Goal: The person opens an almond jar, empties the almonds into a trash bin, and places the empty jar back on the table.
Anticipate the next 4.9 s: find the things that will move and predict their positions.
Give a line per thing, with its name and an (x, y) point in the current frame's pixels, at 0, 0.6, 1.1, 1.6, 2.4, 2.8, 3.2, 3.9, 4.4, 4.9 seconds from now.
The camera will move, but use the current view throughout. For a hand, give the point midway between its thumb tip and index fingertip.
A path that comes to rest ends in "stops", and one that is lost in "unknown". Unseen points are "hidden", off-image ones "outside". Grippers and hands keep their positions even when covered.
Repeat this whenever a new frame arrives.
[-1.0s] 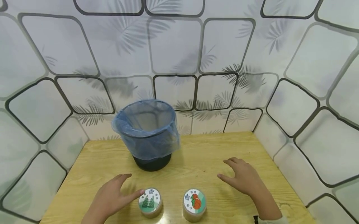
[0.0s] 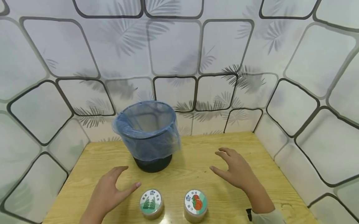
black trash bin with blue liner: (149, 136) (149, 136) (149, 136) (149, 136) (149, 136) (149, 136) (149, 136) (148, 130) (149, 130) (157, 129)
left hand: (134, 174) (129, 162) (124, 155) (125, 148) (131, 138) (134, 134) (137, 129) (140, 124) (140, 124) (150, 124)
right hand: (212, 160) (200, 148) (189, 142) (180, 136) (167, 127) (159, 123) (153, 119) (151, 121) (151, 122) (160, 120)

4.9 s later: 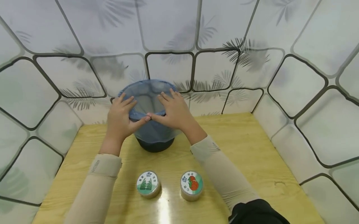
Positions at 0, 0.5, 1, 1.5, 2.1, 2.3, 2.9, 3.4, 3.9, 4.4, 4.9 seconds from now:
black trash bin with blue liner: (151, 115) (168, 114) (176, 113) stops
left hand: (143, 109) (164, 106) (174, 106) (172, 106) stops
right hand: (154, 104) (174, 102) (184, 102) (183, 101) unknown

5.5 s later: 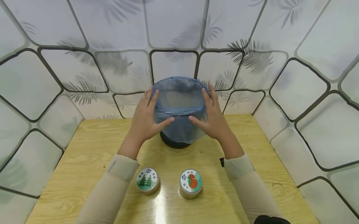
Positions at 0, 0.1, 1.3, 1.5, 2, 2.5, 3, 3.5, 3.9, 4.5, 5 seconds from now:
left hand: (165, 104) (164, 106) (164, 131) (167, 135) (172, 143) (174, 148) (175, 152) (177, 155) (179, 157) (181, 161) (182, 163)
right hand: (197, 103) (199, 105) (201, 130) (201, 133) (200, 139) (200, 145) (199, 149) (197, 153) (196, 156) (195, 165) (196, 169)

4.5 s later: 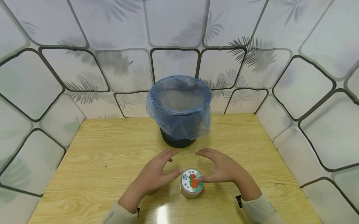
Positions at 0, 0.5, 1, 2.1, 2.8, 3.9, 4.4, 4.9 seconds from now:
left hand: (181, 161) (183, 162) (185, 165) (184, 167) (184, 168) (188, 175) (190, 179) (191, 180)
right hand: (196, 165) (197, 169) (198, 171) (199, 176) (198, 180) (196, 182) (196, 185) (194, 186)

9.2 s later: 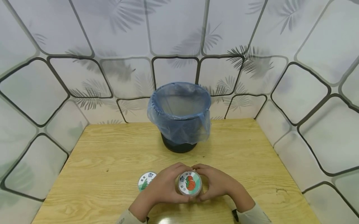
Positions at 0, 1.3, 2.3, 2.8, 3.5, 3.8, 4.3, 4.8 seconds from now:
left hand: (193, 184) (189, 178) stops
right hand: (192, 187) (191, 181) (188, 179) stops

